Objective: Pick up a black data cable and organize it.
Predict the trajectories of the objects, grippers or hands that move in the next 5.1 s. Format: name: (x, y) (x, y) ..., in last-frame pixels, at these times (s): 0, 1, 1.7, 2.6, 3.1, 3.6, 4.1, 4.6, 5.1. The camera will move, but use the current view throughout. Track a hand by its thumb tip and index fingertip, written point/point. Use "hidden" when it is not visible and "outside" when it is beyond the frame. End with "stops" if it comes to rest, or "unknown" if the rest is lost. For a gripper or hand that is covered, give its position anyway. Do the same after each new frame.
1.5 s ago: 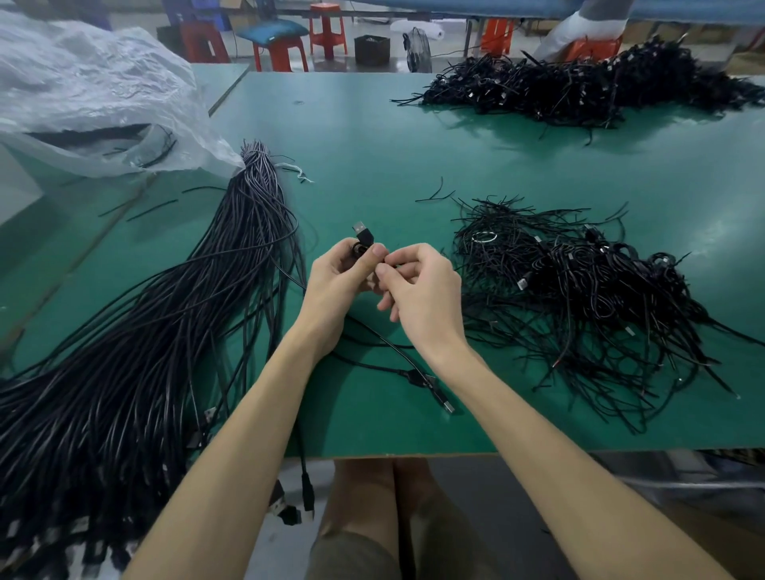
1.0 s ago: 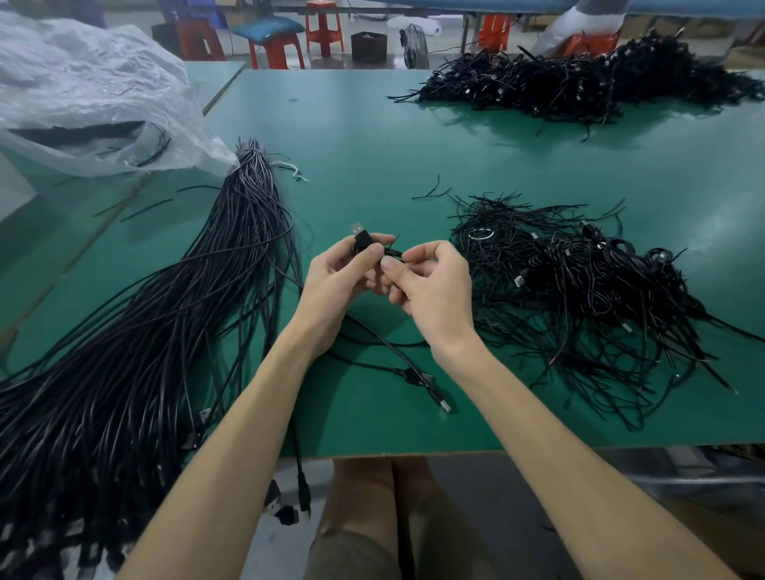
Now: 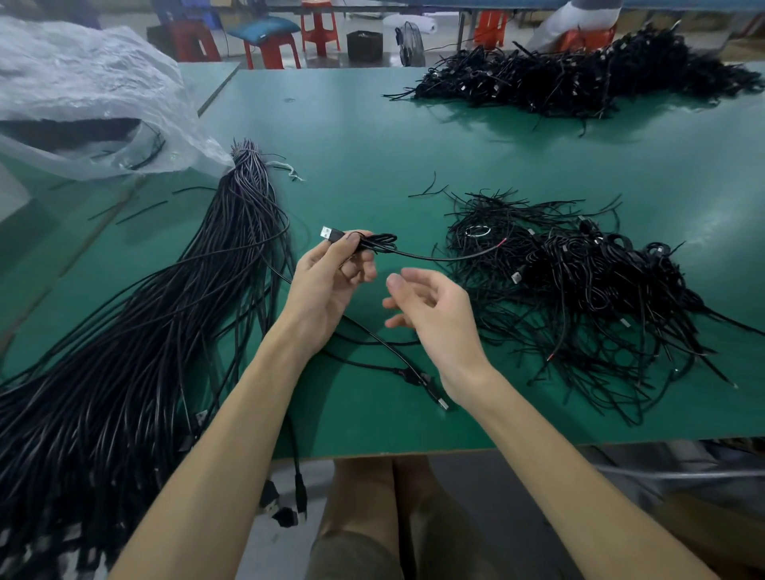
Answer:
black USB data cable: (373, 243) (403, 271) (400, 275) (397, 266) (399, 267) (402, 272) (395, 260) stops
left hand: (358, 241)/(371, 245) (388, 256)/(405, 265) (391, 256)/(405, 271) (384, 260)/(396, 267) (386, 259)/(396, 271) (392, 267)/(403, 279) (387, 256)/(396, 265) stops
right hand: (391, 278)/(398, 274) (385, 276)/(395, 280) (395, 285)/(404, 283) (405, 284)/(409, 277) (415, 280)/(417, 280) (419, 270)/(419, 279) (412, 265)/(411, 268) (405, 275)/(406, 271) (414, 268)/(414, 274)

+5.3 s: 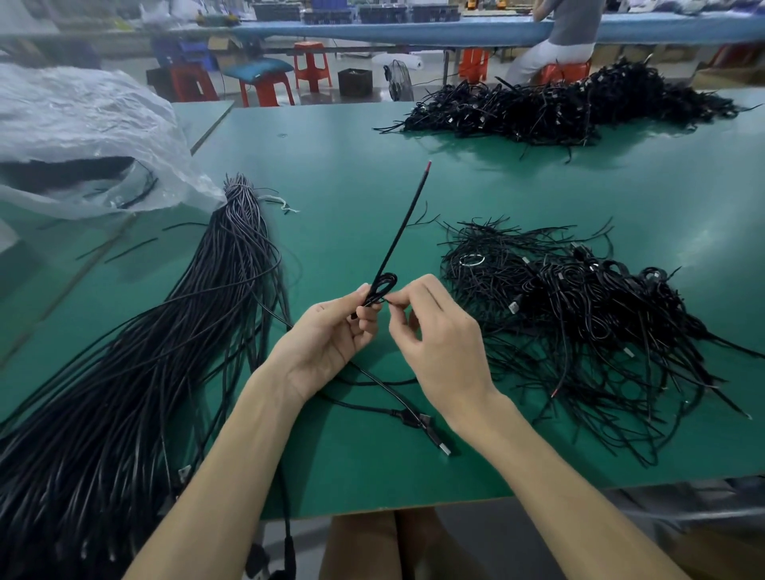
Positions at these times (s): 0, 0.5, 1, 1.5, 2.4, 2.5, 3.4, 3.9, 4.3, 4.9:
black USB data cable: (378, 289) (375, 289) (380, 295) (388, 299) (385, 310) (374, 324) (402, 305) (393, 317) (395, 298) (539, 278)
left hand: (370, 289)/(383, 298) (368, 286)/(383, 294) (373, 290)/(388, 300) (381, 296)/(391, 306) (386, 297)/(387, 321) (384, 300)/(387, 305) (400, 315)/(404, 310) (393, 302)/(367, 339) (384, 286)/(386, 338) (388, 325)/(403, 332)
right hand: (400, 304)/(399, 307) (394, 287)/(378, 311) (386, 304)/(382, 316) (401, 306)/(408, 316) (402, 314)/(408, 324) (401, 317)/(401, 324) (425, 308)/(433, 319) (421, 307)/(419, 326) (398, 307)/(406, 307) (542, 241)/(537, 240)

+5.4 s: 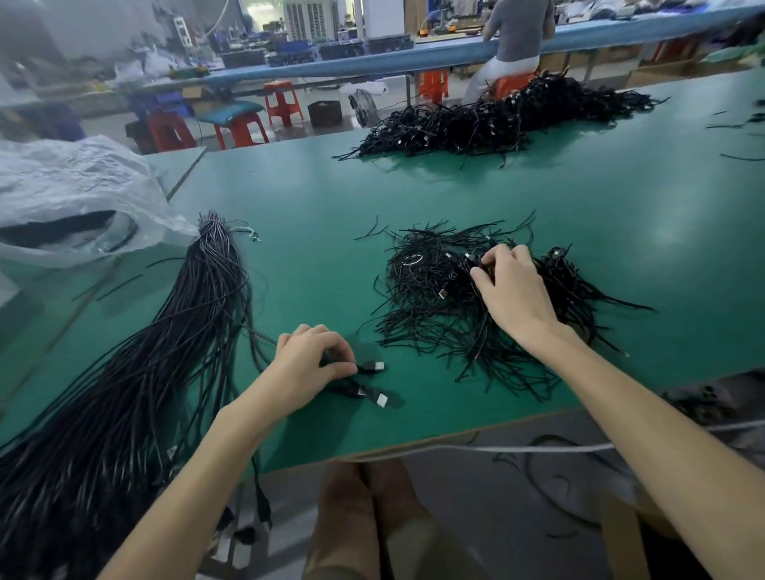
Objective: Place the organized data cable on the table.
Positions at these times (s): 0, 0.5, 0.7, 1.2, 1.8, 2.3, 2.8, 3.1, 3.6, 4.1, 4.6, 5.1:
black USB data cable: (347, 366) (399, 317) (390, 305) (320, 324) (344, 356) (304, 320) (310, 356) (291, 338) (315, 358) (293, 327) (266, 322) (303, 336)
left hand: (358, 364)/(354, 363) (405, 319)/(413, 319) (389, 288)/(399, 299) (265, 257)/(296, 272) (318, 314)/(322, 397) (325, 327)/(344, 319) (303, 309)/(354, 312) (276, 300)/(338, 288) (339, 354)/(344, 425) (311, 309)/(347, 308) (233, 279)/(286, 271) (338, 329)/(340, 378)
right hand: (476, 265)/(486, 263) (395, 337)/(378, 324) (367, 340)/(359, 319) (342, 352)/(351, 373) (339, 355)/(378, 365) (334, 291)/(356, 342) (310, 305)/(331, 359) (298, 323)/(321, 370) (322, 308)/(365, 353) (310, 287)/(323, 352) (297, 313)/(342, 363) (312, 271)/(344, 319)

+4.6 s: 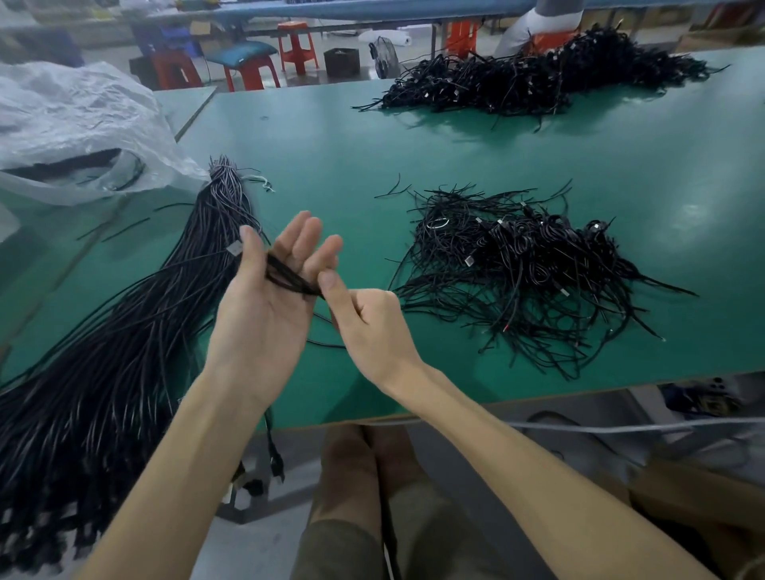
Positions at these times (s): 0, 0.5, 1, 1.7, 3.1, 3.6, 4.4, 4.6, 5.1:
black USB data cable: (289, 277) (327, 296) (315, 291) (314, 280) (330, 300) (334, 289) (345, 291) stops
left hand: (254, 228)/(313, 224) (366, 292)/(362, 344) (305, 257)/(348, 249) (268, 225)/(271, 238) (330, 261)/(355, 268) (347, 286)/(377, 268) (360, 283)/(385, 269) (360, 286)/(386, 271) (364, 283)/(388, 275)
right hand: (321, 271)/(366, 328) (338, 226)/(371, 282) (330, 238)/(310, 299) (340, 262)/(373, 318) (324, 311)/(340, 312) (332, 314)/(338, 313) (345, 310)/(348, 310) (344, 323)/(343, 305) (346, 308)/(344, 283)

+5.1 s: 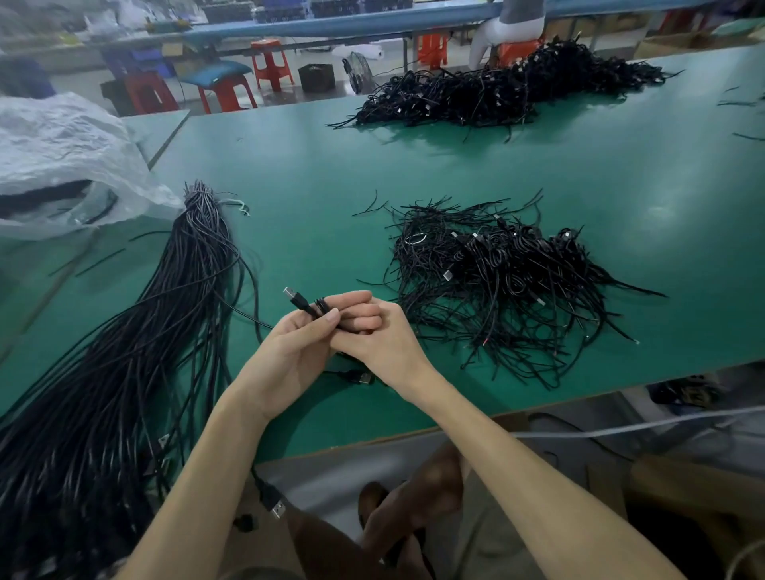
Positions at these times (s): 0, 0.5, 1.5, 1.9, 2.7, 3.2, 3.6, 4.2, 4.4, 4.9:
black USB data cable: (330, 315) (331, 313) (342, 306) (341, 309) (337, 306) (328, 314) (317, 341) (321, 337) (323, 322) (299, 290)
left hand: (342, 307)/(366, 296) (341, 309)/(368, 293) (351, 316)/(383, 305) (317, 305)/(338, 314) (325, 304)/(317, 317) (336, 302)/(289, 327) (319, 324)/(302, 358) (323, 329)/(300, 359) (314, 318)/(294, 346) (289, 294)/(293, 323)
right hand: (326, 332)/(323, 307) (326, 329)/(324, 311) (333, 327)/(330, 296) (326, 315)/(321, 306) (318, 322)/(326, 317) (357, 336)/(326, 324) (336, 336)/(326, 342) (333, 329)/(332, 340) (336, 327)/(330, 311) (401, 296)/(420, 284)

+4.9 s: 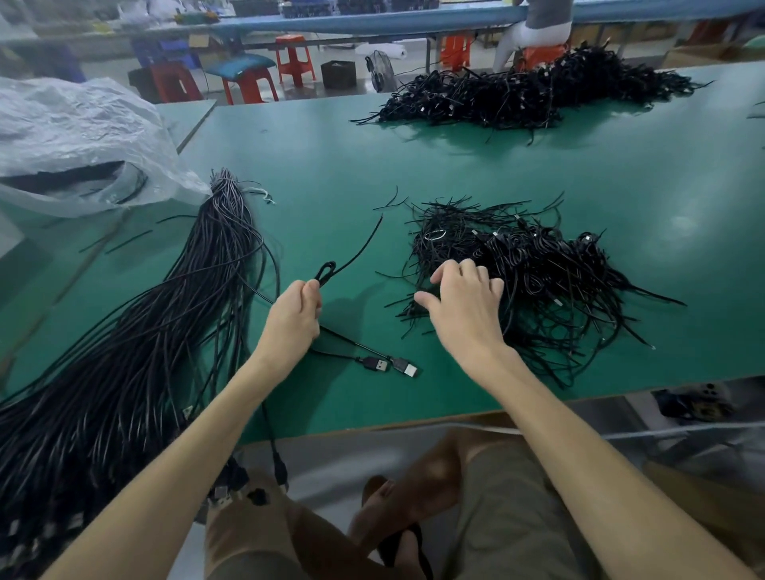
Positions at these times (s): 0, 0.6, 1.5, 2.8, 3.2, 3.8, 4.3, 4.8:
black USB data cable: (322, 277) (326, 284) (329, 283) (338, 305) (334, 308) (329, 307) (330, 307) (335, 300)
black twist tie: hidden hidden (328, 289) (332, 310) (327, 314) (323, 312) (324, 312) (333, 304)
left hand: (312, 281)/(314, 309) (316, 287)/(318, 314) (320, 288)/(320, 314) (330, 296)/(320, 329) (325, 299)/(311, 330) (323, 298)/(321, 331) (323, 298)/(316, 328) (326, 287)/(329, 325)
right hand: (420, 289)/(439, 279) (437, 295)/(437, 284) (345, 302)/(366, 292) (328, 319)/(320, 281) (316, 330)/(313, 286) (324, 322)/(330, 299) (326, 318)/(337, 318) (344, 305)/(344, 313)

